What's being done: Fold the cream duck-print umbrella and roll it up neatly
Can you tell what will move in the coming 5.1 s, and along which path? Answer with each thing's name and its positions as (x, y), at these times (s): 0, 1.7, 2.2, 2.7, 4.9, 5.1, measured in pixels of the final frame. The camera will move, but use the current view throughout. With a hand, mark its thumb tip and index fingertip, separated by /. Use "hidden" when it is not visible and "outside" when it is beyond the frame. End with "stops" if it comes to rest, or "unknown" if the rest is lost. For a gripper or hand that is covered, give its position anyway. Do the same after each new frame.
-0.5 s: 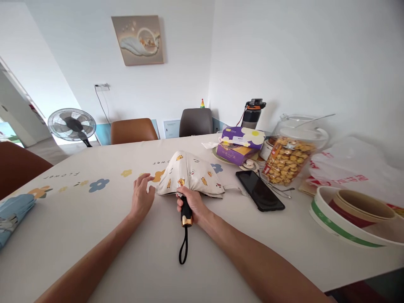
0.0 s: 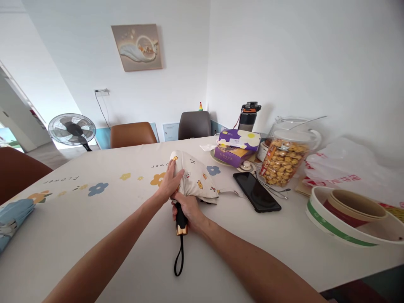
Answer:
cream duck-print umbrella: (185, 181) (181, 186) (178, 184) (181, 184) (174, 187) (175, 184)
left hand: (184, 170)/(178, 161) (190, 178)/(191, 172) (210, 184)/(214, 189) (194, 160)/(200, 156) unknown

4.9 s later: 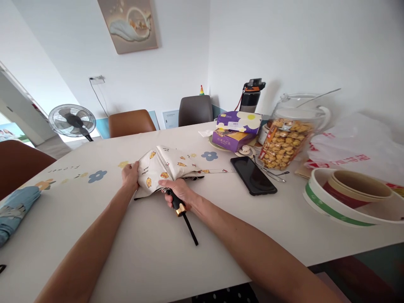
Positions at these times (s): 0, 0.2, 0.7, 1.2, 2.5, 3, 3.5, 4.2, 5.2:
cream duck-print umbrella: (167, 172) (169, 170) (168, 169) (165, 169) (169, 173) (171, 171) (176, 170) stops
right hand: (159, 180)/(164, 185) (163, 173)/(166, 183) (158, 187)/(164, 188) (159, 191)/(161, 191) (158, 186)/(163, 188) (159, 182)/(161, 185) (160, 184)/(164, 186) (161, 184)/(165, 184) (169, 168)/(169, 181)

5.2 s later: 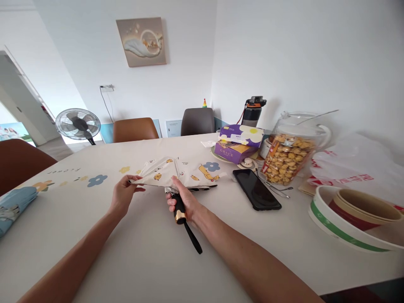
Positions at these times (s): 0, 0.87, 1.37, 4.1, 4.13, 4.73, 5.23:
cream duck-print umbrella: (177, 177) (172, 180) (169, 180) (177, 181) stops
left hand: (140, 183)/(138, 181) (147, 175)/(150, 169) (156, 167)/(155, 170) (196, 163)/(195, 167) (194, 161)/(193, 164) (151, 172)/(142, 164) (140, 181)/(143, 177)
right hand: (172, 176)/(171, 189) (164, 197)/(168, 197) (161, 203)/(165, 203) unknown

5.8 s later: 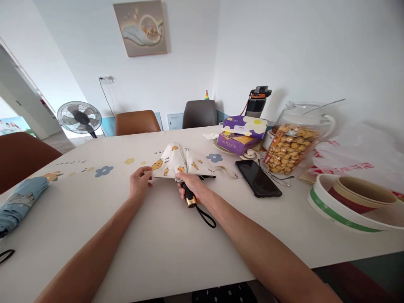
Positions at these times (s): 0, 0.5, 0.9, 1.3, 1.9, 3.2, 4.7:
cream duck-print umbrella: (181, 167) (179, 167) (173, 171) (163, 177) (159, 184) (176, 177) (171, 174)
left hand: (152, 172)/(153, 170) (153, 175)/(157, 171) (168, 169)/(169, 173) (150, 160)/(155, 159) (142, 160)/(150, 163) (198, 175)/(198, 178) (137, 174)/(138, 174)
right hand: (175, 175)/(179, 178) (174, 179)/(179, 181) (168, 190)/(171, 190) (161, 204)/(167, 203) (150, 206)/(154, 207) (166, 178)/(162, 181) (161, 183)/(166, 188)

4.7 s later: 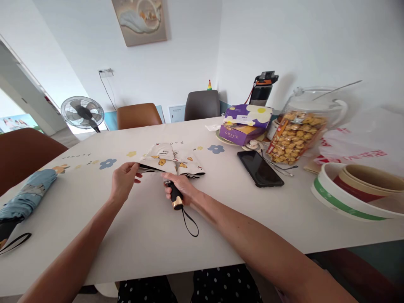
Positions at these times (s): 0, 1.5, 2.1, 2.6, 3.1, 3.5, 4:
cream duck-print umbrella: (172, 165) (167, 161) (161, 166) (158, 170) (157, 169) (159, 170) (162, 166)
left hand: (138, 165)/(140, 166) (117, 164)/(112, 159) (130, 151)/(131, 160) (144, 160)/(141, 162) unknown
right hand: (161, 173)/(167, 179) (163, 179)/(168, 182) (160, 175)/(162, 186) (150, 192)/(155, 190) (153, 187)/(158, 185) (153, 189)/(157, 187) (158, 187)/(159, 185)

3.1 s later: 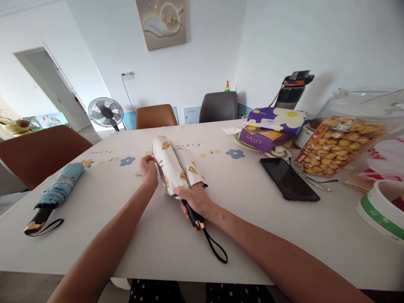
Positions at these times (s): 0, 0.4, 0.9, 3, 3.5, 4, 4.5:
cream duck-print umbrella: (177, 172) (179, 172) (183, 169) (192, 175) (190, 174) (193, 171) (191, 167)

